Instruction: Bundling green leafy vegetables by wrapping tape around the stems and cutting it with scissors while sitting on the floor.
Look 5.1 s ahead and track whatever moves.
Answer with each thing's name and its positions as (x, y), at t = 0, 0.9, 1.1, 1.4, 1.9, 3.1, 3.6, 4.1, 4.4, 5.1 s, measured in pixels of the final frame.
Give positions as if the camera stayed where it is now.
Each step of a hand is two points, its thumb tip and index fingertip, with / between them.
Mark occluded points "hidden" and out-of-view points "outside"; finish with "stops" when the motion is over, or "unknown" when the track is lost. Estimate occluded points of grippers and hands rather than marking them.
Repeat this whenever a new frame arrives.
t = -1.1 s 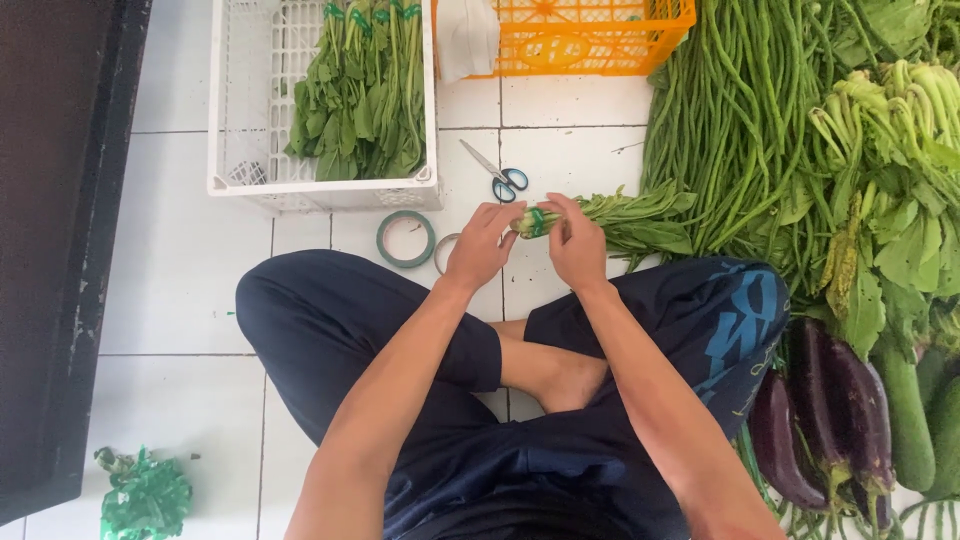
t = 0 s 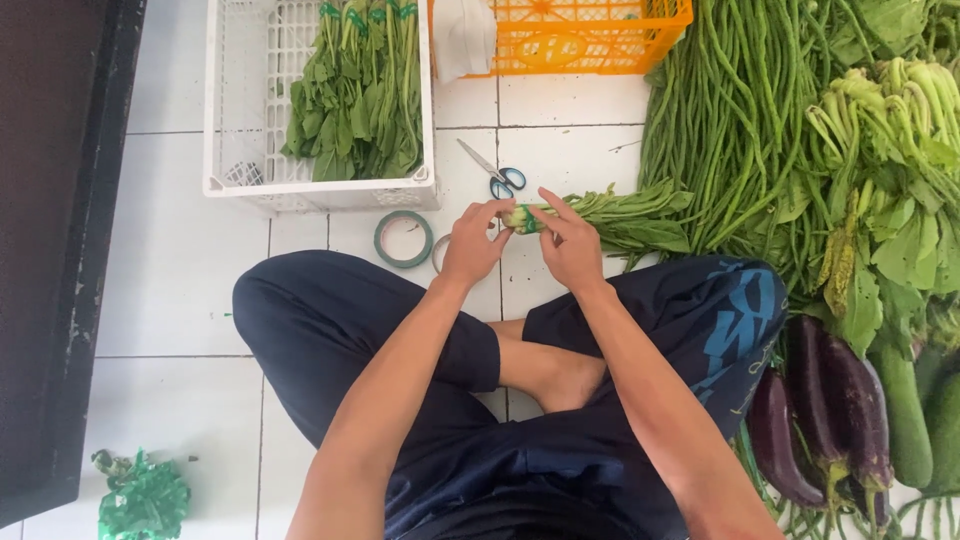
right hand: (553, 226)/(530, 209) (559, 223)/(531, 206) (556, 225)/(528, 208) (557, 224)/(529, 207) (554, 227)/(527, 209) (551, 235)/(523, 208) (552, 237)/(532, 200) (552, 236)/(533, 201) (545, 239)/(530, 201) (537, 245)/(528, 200)

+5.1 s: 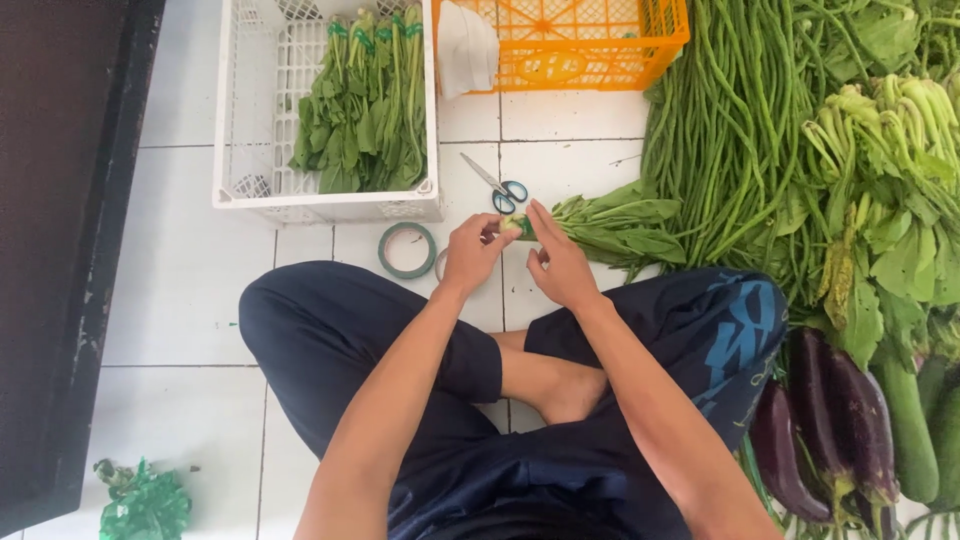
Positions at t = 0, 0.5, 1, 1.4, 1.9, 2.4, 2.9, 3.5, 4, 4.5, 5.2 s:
left hand: (518, 232)/(504, 222) (513, 226)/(499, 225) (513, 224)/(501, 225) (511, 224)/(501, 222) (515, 226)/(504, 223) (522, 233)/(509, 225) (521, 233)/(515, 220) (528, 243)/(517, 231) (527, 254)/(514, 242) (529, 264)/(516, 244) (511, 255)/(505, 226)
right hand: (535, 251)/(526, 206) (533, 253)/(518, 211) (536, 254)/(516, 222) (537, 252)/(514, 227) (541, 250)/(519, 226) (538, 247)/(530, 218) (538, 247)/(525, 228) (529, 250)/(532, 236) (523, 262)/(521, 241) (528, 264)/(525, 241) (561, 247)/(554, 222)

